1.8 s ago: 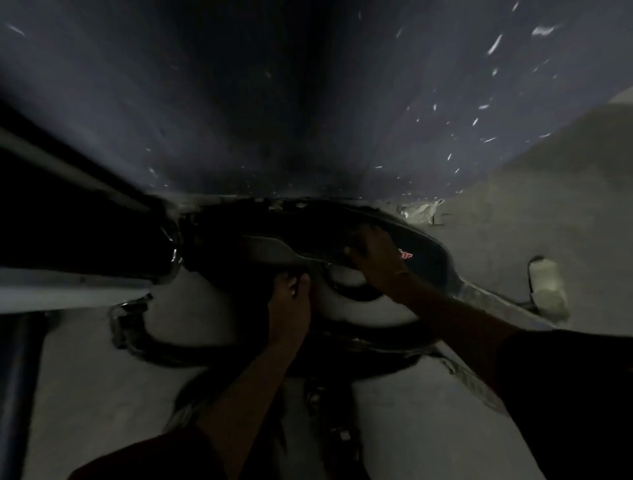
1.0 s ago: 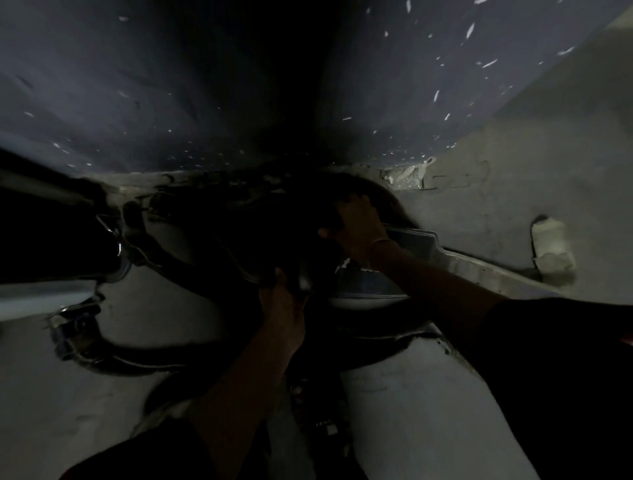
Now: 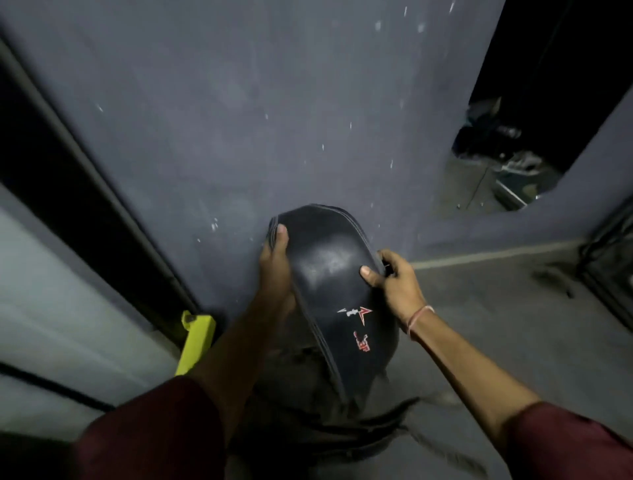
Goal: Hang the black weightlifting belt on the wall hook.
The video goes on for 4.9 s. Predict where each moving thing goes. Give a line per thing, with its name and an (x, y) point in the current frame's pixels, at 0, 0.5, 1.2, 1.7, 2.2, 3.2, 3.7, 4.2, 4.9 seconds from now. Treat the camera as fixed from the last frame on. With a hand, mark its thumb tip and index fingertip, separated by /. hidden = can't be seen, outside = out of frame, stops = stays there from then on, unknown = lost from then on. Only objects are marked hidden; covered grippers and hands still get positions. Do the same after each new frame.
black leather weightlifting belt with red logo: (341, 302) (339, 191) outside outside outside outside outside outside (288, 179)
left hand: (283, 225)/(291, 228) outside unknown
right hand: (360, 271)/(364, 269) (408, 12)/(417, 6) (370, 141)/(367, 119) (341, 265)/(354, 228) unknown

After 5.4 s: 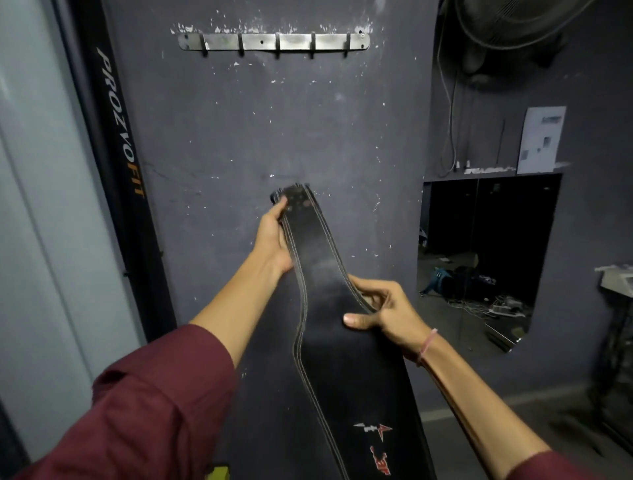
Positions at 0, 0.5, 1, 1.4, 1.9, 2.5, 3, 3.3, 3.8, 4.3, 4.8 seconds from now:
black leather weightlifting belt with red logo: (364, 411) (356, 429) (303, 434) (326, 440) (350, 426) (323, 436) (309, 453) (307, 454) (302, 370) (331, 260) (348, 212)
left hand: (289, 199)/(308, 213) (344, 205)/(349, 189) (308, 214)/(317, 195) (306, 234)/(306, 229) (332, 263)/(335, 250) (310, 219)/(313, 202) (279, 209)/(266, 185) (261, 201)/(261, 202) (272, 165)/(287, 180) (313, 99)/(320, 121) (330, 33)/(334, 53)
right hand: (347, 324)/(338, 282) (365, 217)/(366, 232) (322, 272)/(318, 273) (321, 238)/(318, 235) (348, 217)/(345, 219) (324, 364)/(324, 330) (308, 235)/(306, 232) (302, 215)/(296, 235) (318, 172)/(310, 189) (349, 107)/(342, 119) (368, 46)/(363, 60)

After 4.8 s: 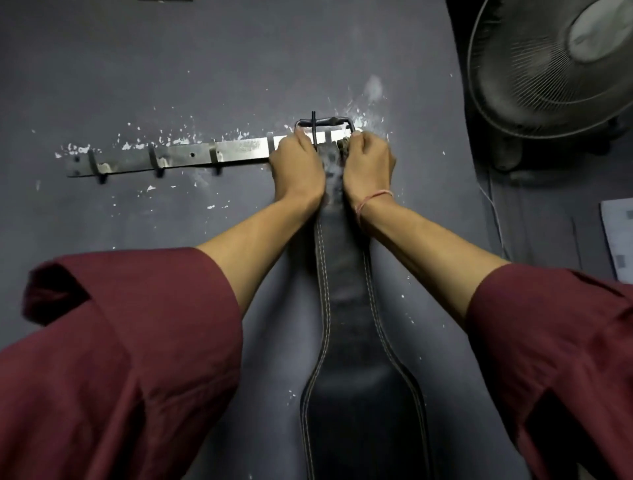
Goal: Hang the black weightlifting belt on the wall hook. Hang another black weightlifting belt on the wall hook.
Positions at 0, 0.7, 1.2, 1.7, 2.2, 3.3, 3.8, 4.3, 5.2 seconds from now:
black leather weightlifting belt with red logo: (361, 435) (367, 414) hidden hidden hidden hidden hidden hidden hidden
left hand: (292, 127)/(306, 156) (303, 145)/(307, 170) (303, 322)/(306, 318) outside unknown
right hand: (361, 139)/(353, 160) (359, 152)/(351, 176) (344, 349)/(359, 298) outside unknown

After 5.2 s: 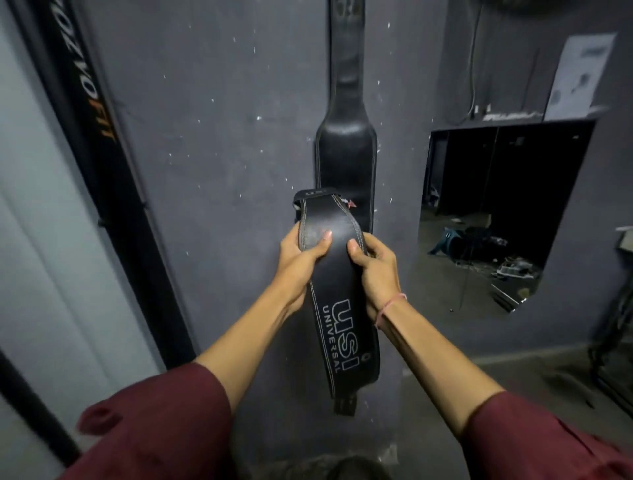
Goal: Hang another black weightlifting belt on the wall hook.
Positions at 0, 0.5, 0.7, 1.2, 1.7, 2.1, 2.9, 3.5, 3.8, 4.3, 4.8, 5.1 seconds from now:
black USI weightlifting belt with keeper loop: (341, 302) (336, 254) (315, 235) (302, 228) (296, 226) (300, 232) (320, 224) (320, 227) (324, 245) (319, 271) (310, 290) (305, 313)
left hand: (328, 233)/(327, 224) (318, 165)/(321, 160) (290, 143)/(290, 141) (285, 132)/(285, 133) (273, 130)/(270, 132) (287, 136)/(293, 138) (326, 292)/(318, 279) (324, 334)/(313, 318) (312, 178)/(319, 190) (289, 149)/(297, 158) (296, 169)/(300, 188) (255, 148)/(281, 208)
right hand: (348, 245)/(342, 238) (341, 159)/(344, 150) (329, 236)/(325, 225) (316, 310)/(317, 290) (314, 320)/(315, 298) (301, 220)/(309, 195) (328, 167)/(336, 151) (323, 167)/(331, 152) (325, 185)/(334, 175) (321, 307)/(328, 292) (311, 151)/(303, 162) (297, 199)/(309, 177)

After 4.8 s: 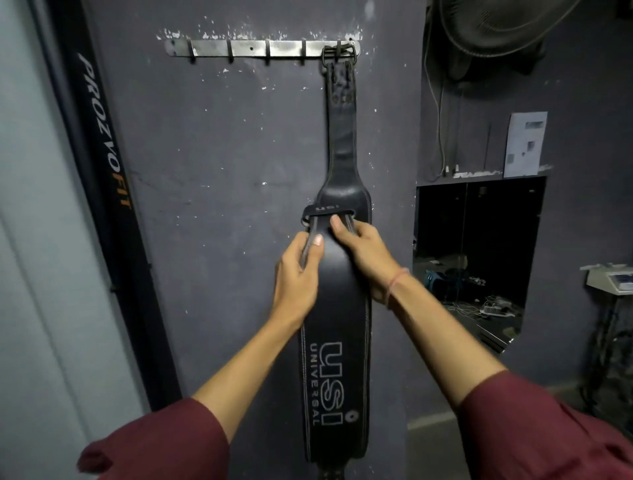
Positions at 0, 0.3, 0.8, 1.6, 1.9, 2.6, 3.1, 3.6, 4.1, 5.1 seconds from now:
black USI weightlifting belt with keeper loop: (335, 351) (334, 375) (356, 420) (336, 434) (343, 435) (339, 464) (317, 453) (323, 373) (314, 274) (310, 227)
left hand: (318, 238)/(321, 254) (279, 219)/(300, 271) (312, 202)/(322, 216) (317, 204)/(324, 211) (329, 227)/(330, 217) (292, 204)/(318, 221) (271, 216)/(284, 219) (280, 200)/(300, 209) (281, 112)/(293, 136) (286, 55)/(290, 82)
right hand: (331, 222)/(321, 230) (318, 263)/(325, 242) (333, 329)/(337, 290) (335, 325)/(335, 324) (340, 200)/(330, 216) (329, 243)/(323, 253) (310, 211)/(314, 200) (326, 190)/(321, 199) (323, 109)/(319, 132) (321, 66)/(316, 79)

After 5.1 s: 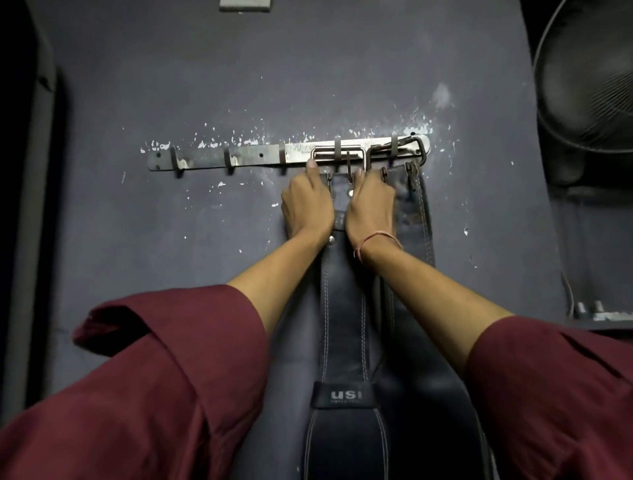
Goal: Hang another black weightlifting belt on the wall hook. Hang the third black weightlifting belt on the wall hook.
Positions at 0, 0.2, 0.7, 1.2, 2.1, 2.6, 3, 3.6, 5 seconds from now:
black USI weightlifting belt with keeper loop: (346, 445) outside stops
left hand: (306, 158)/(316, 195) (309, 218)/(312, 225) outside outside unknown
right hand: (364, 169)/(357, 189) (347, 219)/(365, 195) outside unknown

